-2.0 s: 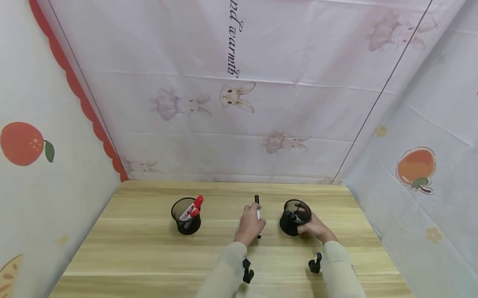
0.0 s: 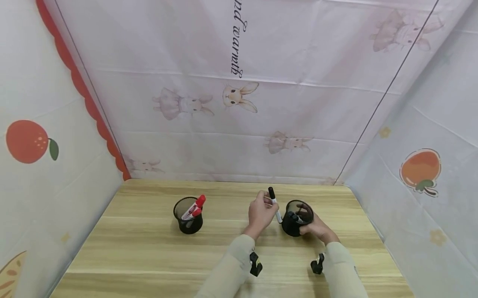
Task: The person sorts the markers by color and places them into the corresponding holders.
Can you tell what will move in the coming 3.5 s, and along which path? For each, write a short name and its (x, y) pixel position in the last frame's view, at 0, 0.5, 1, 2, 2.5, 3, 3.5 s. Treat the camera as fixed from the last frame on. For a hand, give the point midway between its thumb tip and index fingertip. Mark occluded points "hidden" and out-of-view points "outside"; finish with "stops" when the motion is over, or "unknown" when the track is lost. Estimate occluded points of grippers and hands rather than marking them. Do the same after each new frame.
white marker with black cap: (276, 206) (277, 204) (280, 203) (288, 206) (291, 209) stops
left hand: (270, 200) (271, 198) (272, 195) (280, 198) (283, 201) stops

